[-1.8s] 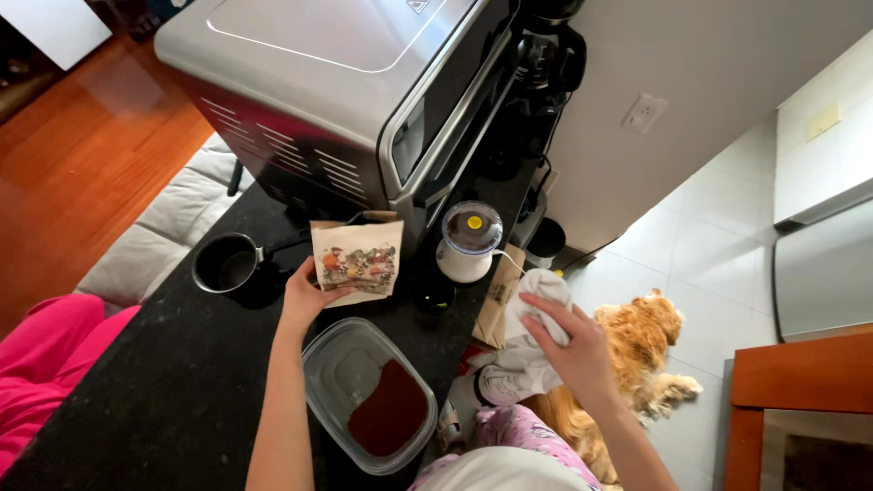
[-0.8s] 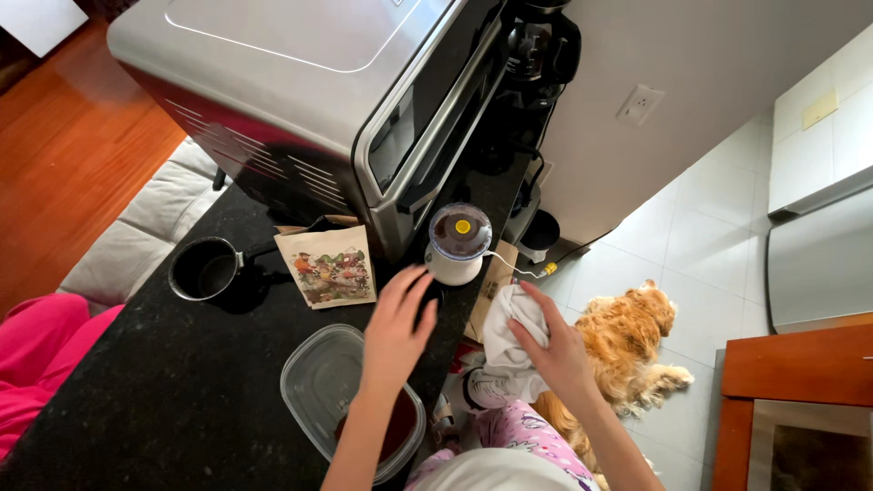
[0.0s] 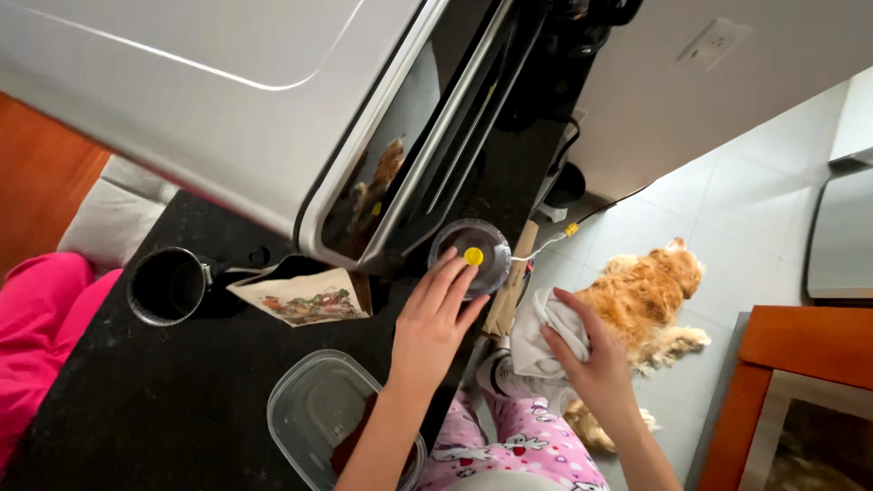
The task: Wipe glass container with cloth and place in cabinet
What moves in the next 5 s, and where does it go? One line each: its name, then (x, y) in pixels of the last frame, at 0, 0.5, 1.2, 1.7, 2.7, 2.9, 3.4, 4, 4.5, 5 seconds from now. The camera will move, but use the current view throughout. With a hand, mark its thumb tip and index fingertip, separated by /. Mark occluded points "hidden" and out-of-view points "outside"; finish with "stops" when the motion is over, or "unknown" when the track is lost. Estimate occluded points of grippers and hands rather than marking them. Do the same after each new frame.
green patterned glass: (428, 322) (428, 322) (428, 322) (423, 334) (658, 445) outside outside outside outside outside
white printed cloth: (543, 344) (530, 320) (542, 318) (543, 361) outside outside outside outside outside outside
left hand: (485, 292)/(474, 268) (483, 291)/(476, 263) (458, 325)/(436, 281) (455, 361)/(418, 309) (661, 433)/(694, 458) outside outside outside outside outside
right hand: (545, 335)/(553, 296) (531, 309)/(536, 276) (542, 313)/(562, 272) (552, 349)/(560, 334) outside outside outside outside outside outside

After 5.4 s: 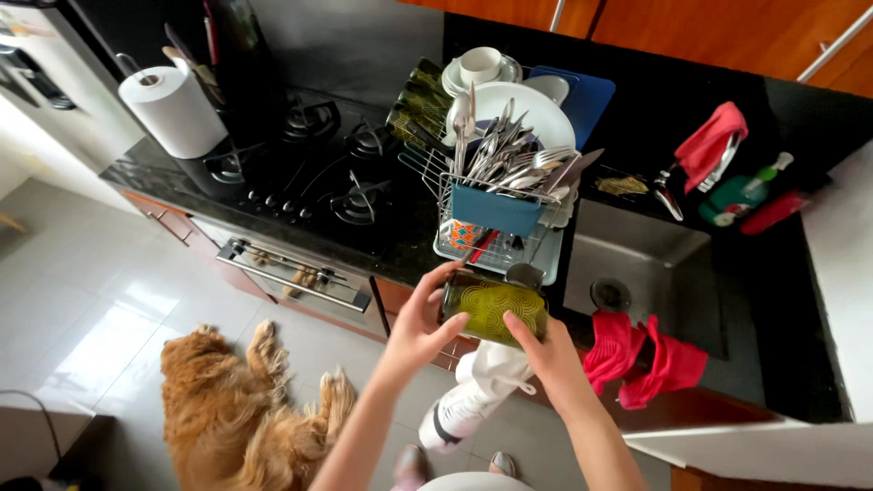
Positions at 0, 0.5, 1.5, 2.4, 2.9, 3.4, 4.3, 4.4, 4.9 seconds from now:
green patterned glass: (495, 311) (536, 316) (505, 406) outside outside outside outside stops
white printed cloth: (477, 389) (552, 399) outside outside outside outside outside outside outside
left hand: (472, 320)/(465, 269) (519, 311)/(507, 273) (490, 393)/(472, 362) outside outside outside outside outside outside
right hand: (507, 316)/(500, 313) (563, 344)/(542, 314) (501, 457)/(482, 394) outside outside outside outside outside outside

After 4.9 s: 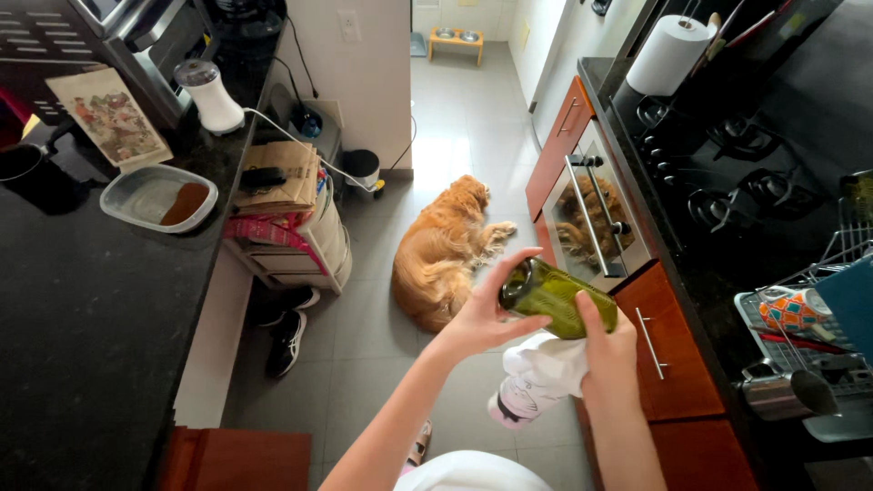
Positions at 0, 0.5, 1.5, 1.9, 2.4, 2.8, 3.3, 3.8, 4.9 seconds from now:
green patterned glass: (557, 297) (530, 301) (481, 284) (498, 338) (512, 334) (517, 318) (524, 321) (548, 326) (765, 426)
white printed cloth: (537, 375) (495, 397) (548, 363) (540, 358) (526, 313) (498, 403) (521, 384) (495, 379) (653, 455)
left hand: (546, 316)/(538, 255) (508, 270)/(502, 261) (461, 245)/(470, 257) (505, 281)/(500, 290) (508, 281)/(513, 292) (499, 264)/(505, 274) (511, 275)/(508, 293) (539, 281)/(537, 297) (785, 409)/(804, 376)
right hand: (572, 295)/(571, 298) (505, 330)/(521, 318) (548, 331)/(565, 319) (526, 336)/(512, 312) (527, 335)/(524, 301) (519, 342)/(519, 335) (540, 354)/(548, 343) (495, 376)/(545, 333) (743, 431)/(759, 435)

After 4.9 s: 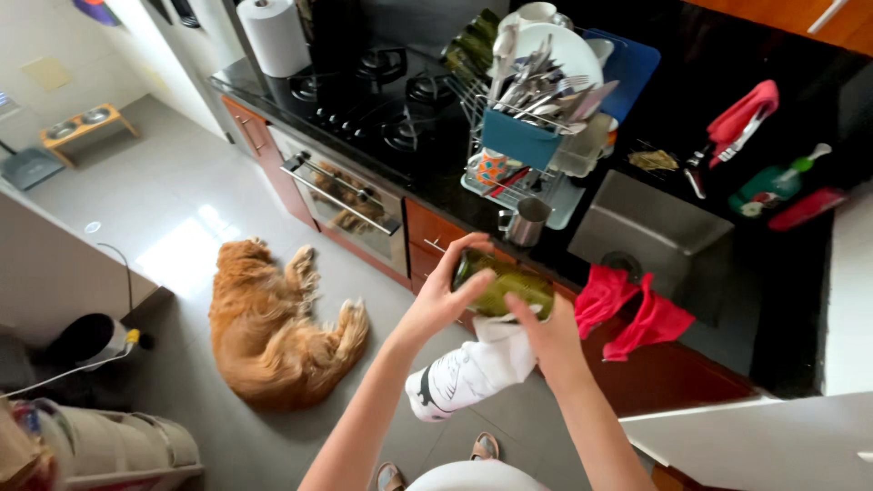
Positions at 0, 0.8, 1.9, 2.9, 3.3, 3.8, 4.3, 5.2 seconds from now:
green patterned glass: (502, 286) (616, 235) (676, 152) (857, 140) (842, 159) (755, 124) (799, 74) outside
white printed cloth: (475, 368) (621, 315) (637, 221) (761, 226) (764, 243) (744, 225) (788, 178) (788, 97)
wooden cabinet door with metal handle: (764, 14) (764, 14) (764, 14) outside outside outside outside outside
left hand: (492, 275)/(488, 238) (610, 191)/(589, 202) (673, 129)/(668, 119) (861, 23)/outside (835, 65)/(811, 3) (654, 61)/(631, 8) (743, 106)/(792, 38) outside
right hand: (499, 298)/(513, 285) (594, 259)/(599, 238) (661, 180)/(681, 169) (849, 156)/outside (839, 179)/(851, 190) (753, 149)/(780, 150) (774, 95)/(807, 113) outside

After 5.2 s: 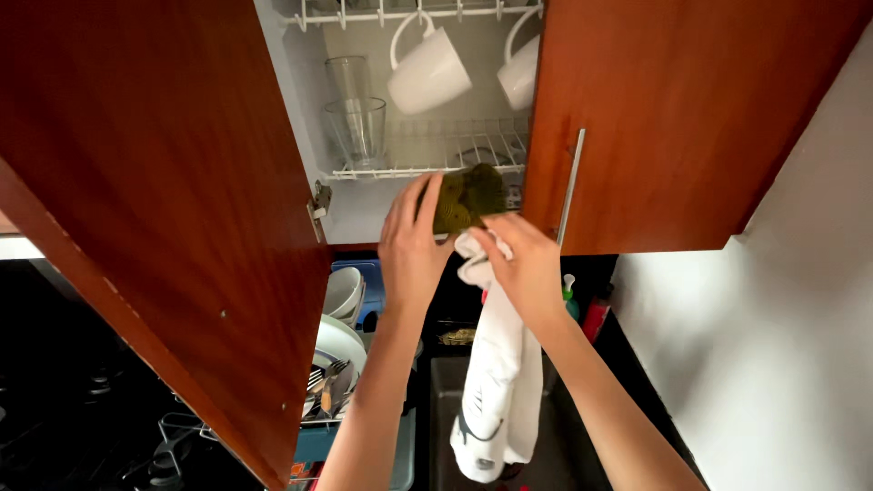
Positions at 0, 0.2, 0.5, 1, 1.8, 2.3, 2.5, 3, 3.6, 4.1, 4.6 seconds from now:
green patterned glass: (467, 199) (479, 163) (479, 135) (465, 125) hidden hidden hidden (404, 134) (404, 134) hidden hidden
white printed cloth: (499, 361) (487, 337) (490, 303) (484, 288) (462, 255) (459, 265) (454, 248) (482, 337) (519, 451) outside outside
wooden cabinet door with metal handle: (164, 205) (164, 205) (164, 205) (164, 205) (164, 205) (164, 205) (164, 205) (164, 205) (164, 205) (225, 314) (389, 222)
white mug: (428, 76) (428, 76) (428, 76) (429, 74) (422, 71) (422, 70) (420, 64) (408, 77) hidden hidden hidden
left hand: (451, 239)/(437, 175) (440, 215)/(437, 140) (425, 136)/(398, 69) (425, 115)/(400, 52) (424, 117)/(394, 46) (425, 114)/(392, 48) (425, 111)/(391, 47) (398, 148)/(380, 105) (344, 394)/(340, 365) (224, 455)/(233, 415) (443, 328)/(437, 331)
right hand: (468, 236)/(473, 221) (478, 200)/(486, 190) (477, 167)/(482, 160) (464, 140)/(468, 132) (431, 113)/(432, 99) (424, 117)/(430, 99) (440, 124)/(447, 107) (518, 245)/(523, 236) (496, 343)/(498, 334) (513, 395)/(513, 381) (593, 414)/(584, 398)

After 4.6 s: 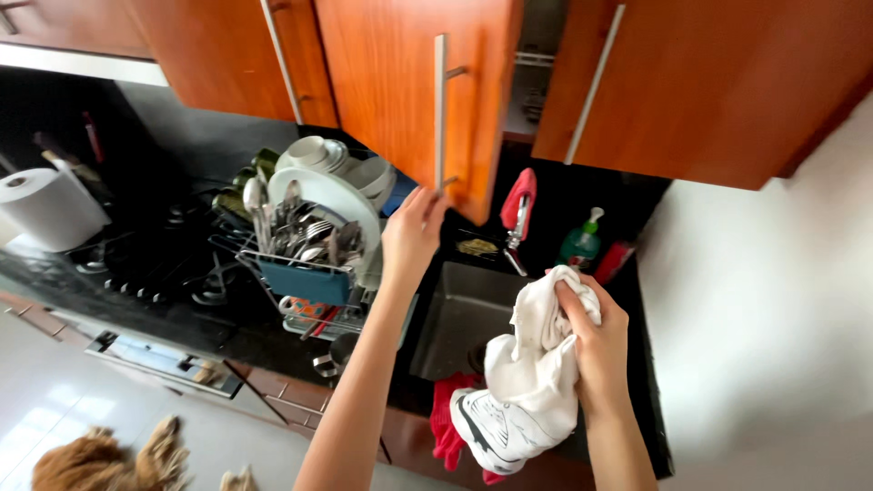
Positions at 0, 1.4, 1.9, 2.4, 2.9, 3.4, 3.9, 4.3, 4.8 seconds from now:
white printed cloth: (529, 375) (482, 363) (363, 361) (287, 334) (241, 316) (243, 322) (220, 290) (234, 292) (236, 292)
wooden cabinet door with metal handle: (416, 89) (440, 89) stops
left hand: (444, 196)/(440, 201) (469, 368)/(474, 344) (379, 378)/(379, 359) (282, 331)/(275, 282) (230, 306)/(227, 276) (203, 280)/(212, 274) (190, 217)/(180, 217) (238, 195)/(221, 209) (223, 190)/(205, 200)
right hand: (547, 281)/(548, 272) (505, 297)/(493, 273) (373, 353)/(363, 313) (320, 309)/(324, 271) (277, 295)/(276, 266) (283, 302)/(301, 294) (240, 240)/(256, 242) (261, 255)/(264, 267) (261, 255)/(265, 270)

